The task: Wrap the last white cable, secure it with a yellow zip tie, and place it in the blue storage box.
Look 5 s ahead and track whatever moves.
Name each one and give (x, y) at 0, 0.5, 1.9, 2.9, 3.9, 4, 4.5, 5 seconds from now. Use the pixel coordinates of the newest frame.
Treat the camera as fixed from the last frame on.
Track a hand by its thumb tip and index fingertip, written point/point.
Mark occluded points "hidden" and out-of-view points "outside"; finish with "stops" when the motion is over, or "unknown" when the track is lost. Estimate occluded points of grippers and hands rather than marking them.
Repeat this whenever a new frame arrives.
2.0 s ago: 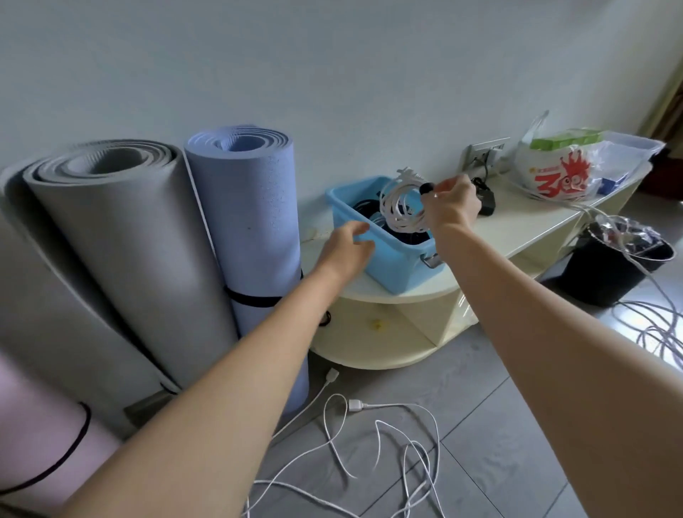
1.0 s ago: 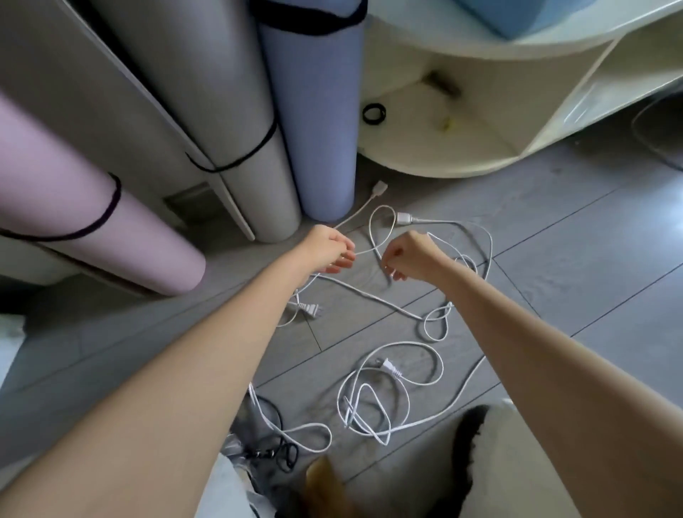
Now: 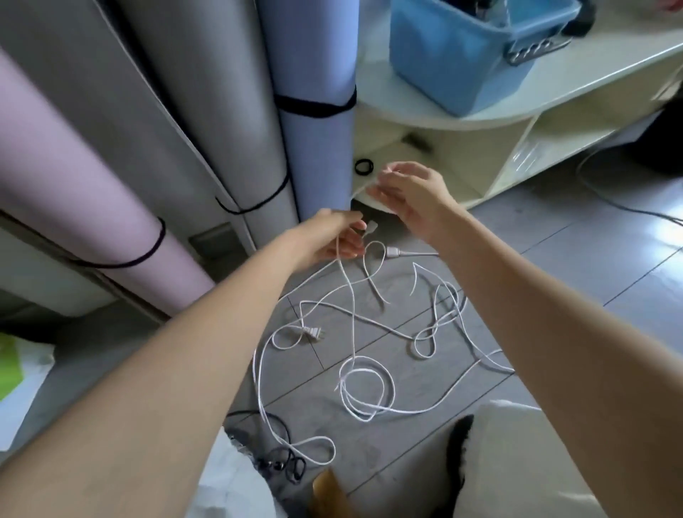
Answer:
long white extension cable: (354, 331) (313, 214) (311, 145) (308, 172) (246, 136) (227, 130) (262, 99) (224, 92)
left hand: (359, 219)/(365, 232) (304, 19)/(312, 70) (291, 199)/(291, 204) (310, 197)/(348, 208) (163, 68)/(184, 54) (124, 78)/(143, 54) outside outside
right hand: (378, 179)/(386, 174) (345, 187)/(343, 136) (361, 119)/(385, 131) (386, 166)/(418, 156) (380, 135)/(401, 154) (438, 143)/(454, 155) (270, 186)/(265, 184) (358, 254)/(358, 194)

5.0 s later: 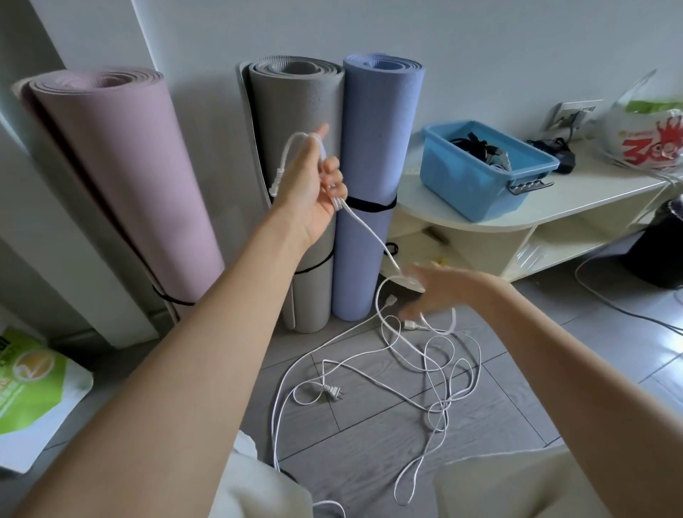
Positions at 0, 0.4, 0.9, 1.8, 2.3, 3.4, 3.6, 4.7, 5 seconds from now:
long white extension cable: (341, 205) (373, 209) (354, 299) (319, 171) (352, 174) (414, 260) (396, 289) (387, 222) (388, 290)
left hand: (318, 139)/(330, 130) (374, 161)/(405, 153) (390, 279)/(394, 294) (311, 122)/(329, 105) (346, 135)/(363, 124) (442, 224)/(483, 245) (427, 269)/(452, 292) (393, 189)/(421, 191) (415, 275)/(432, 300)
right hand: (398, 317)/(399, 273) (360, 248)/(392, 291) (426, 252)/(440, 255) (413, 280)/(437, 295) (343, 257)/(329, 272) (395, 258)/(403, 267) (408, 249)/(428, 267) (377, 281)/(412, 309) (412, 249)/(435, 268)

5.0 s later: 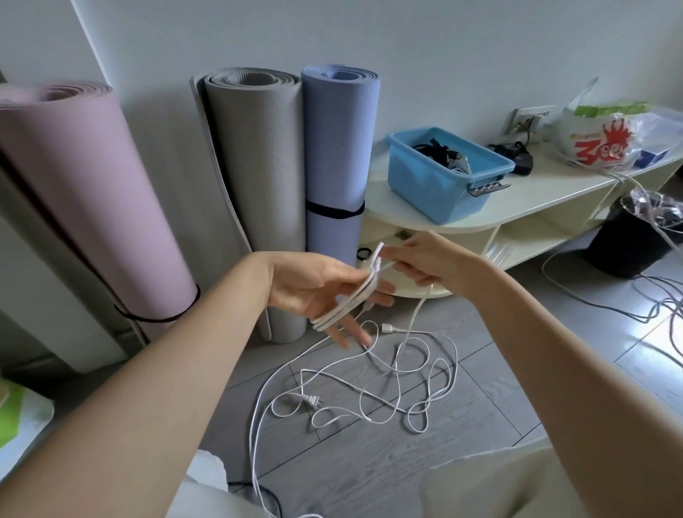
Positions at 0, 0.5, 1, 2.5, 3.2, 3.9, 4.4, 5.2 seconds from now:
long white extension cable: (352, 296) (300, 236) (339, 285) (300, 237) (256, 233) (323, 308) (297, 241) (344, 285)
left hand: (376, 279)/(396, 303) (295, 210)/(311, 208) (367, 252)/(388, 282) (283, 204)/(301, 206) (250, 216)/(241, 207) (356, 284)/(363, 313) (280, 209)/(297, 212) (377, 258)/(398, 293)
right hand: (375, 254)/(396, 271) (336, 273)/(315, 290) (375, 218)/(401, 237) (353, 251)/(337, 262) (370, 260)/(393, 279) (371, 241)/(415, 243) (359, 237)/(379, 259) (393, 248)/(414, 265)

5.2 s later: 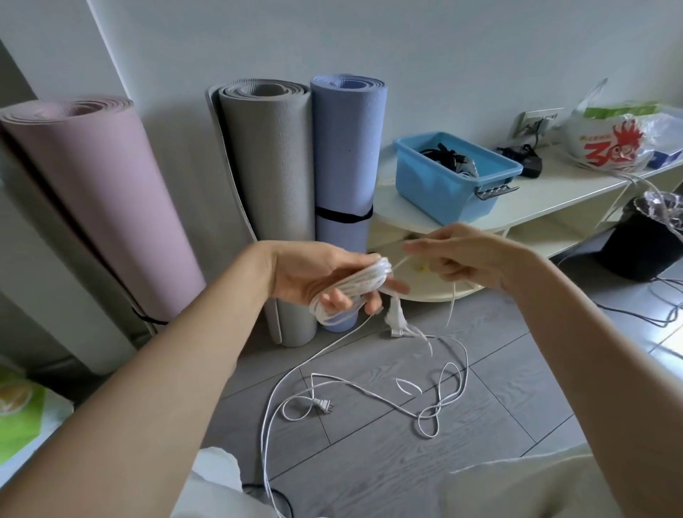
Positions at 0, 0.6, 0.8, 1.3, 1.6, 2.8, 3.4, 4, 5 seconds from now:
long white extension cable: (352, 286) (303, 257) (307, 222) (337, 284) (308, 315) (319, 267) (355, 239) (318, 209) (319, 267)
left hand: (385, 260)/(405, 294) (295, 229)/(306, 238) (297, 187)/(317, 190) (368, 255)/(385, 294) (343, 290)/(341, 327) (322, 232)/(338, 251) (377, 198)/(422, 224) (315, 184)/(334, 183) (329, 232)/(341, 258)
right hand: (400, 250)/(421, 267) (372, 231)/(377, 255) (343, 291)/(364, 311) (362, 277)/(409, 272) (362, 257)/(387, 271) (360, 237)/(352, 255) (360, 280)/(409, 279) (344, 250)/(318, 258) (380, 220)/(358, 230)

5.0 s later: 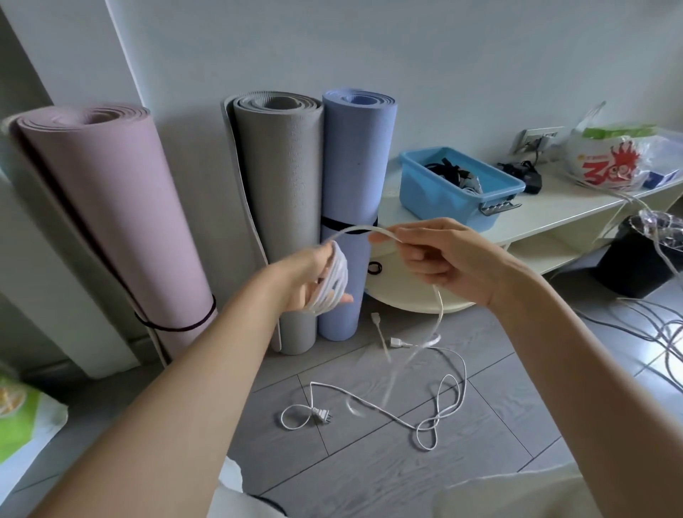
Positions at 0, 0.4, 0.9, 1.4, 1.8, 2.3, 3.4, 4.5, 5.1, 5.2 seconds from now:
long white extension cable: (330, 280) (325, 233) (355, 281) (336, 269) (337, 233) (303, 265) (386, 311) (383, 301) (337, 259) (342, 246)
left hand: (339, 245)/(349, 270) (290, 181)/(346, 203) (395, 233)/(406, 294) (331, 224)/(354, 255) (327, 170)/(345, 184) (272, 223)/(282, 239) (427, 272)/(433, 328) (418, 261)/(430, 311) (315, 226)/(350, 239) (316, 216)/(357, 222)
right hand: (393, 236)/(371, 245) (359, 293)/(367, 324) (418, 258)/(448, 258) (348, 288)/(344, 287) (340, 273)/(338, 303) (420, 209)/(396, 226) (440, 268)/(474, 279) (414, 284)/(460, 278) (387, 275)/(374, 298) (380, 290)/(374, 318)

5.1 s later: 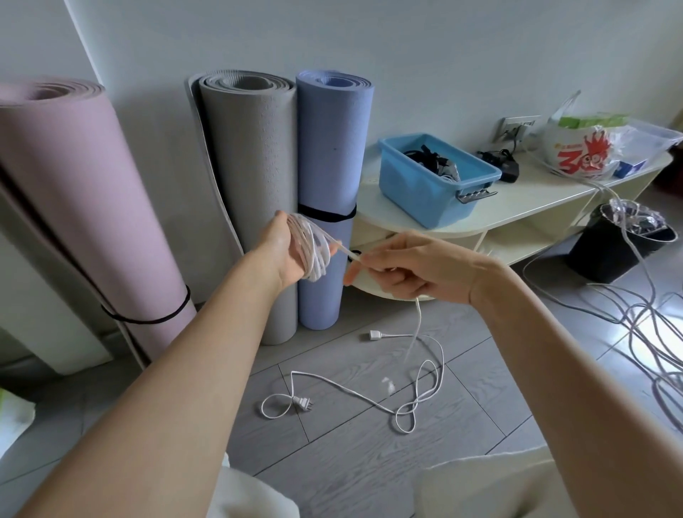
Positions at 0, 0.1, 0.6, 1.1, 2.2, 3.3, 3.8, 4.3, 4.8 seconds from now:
long white extension cable: (309, 247) (314, 234) (344, 275) (314, 273) (335, 213) (329, 239) (322, 241) (335, 238) (349, 224)
left hand: (288, 213)/(324, 226) (288, 202)/(330, 209) (379, 232)/(404, 283) (314, 235)/(326, 256) (347, 176)/(356, 188) (330, 224)/(326, 234) (328, 218)/(324, 230) (333, 214)/(338, 232) (347, 227)/(352, 235)
right hand: (359, 263)/(346, 286) (352, 278)/(347, 306) (362, 294)/(418, 278) (369, 250)/(349, 259) (358, 213)/(341, 217) (344, 222)/(344, 251) (344, 246)/(337, 248) (361, 216)/(336, 247) (365, 209)/(364, 213)

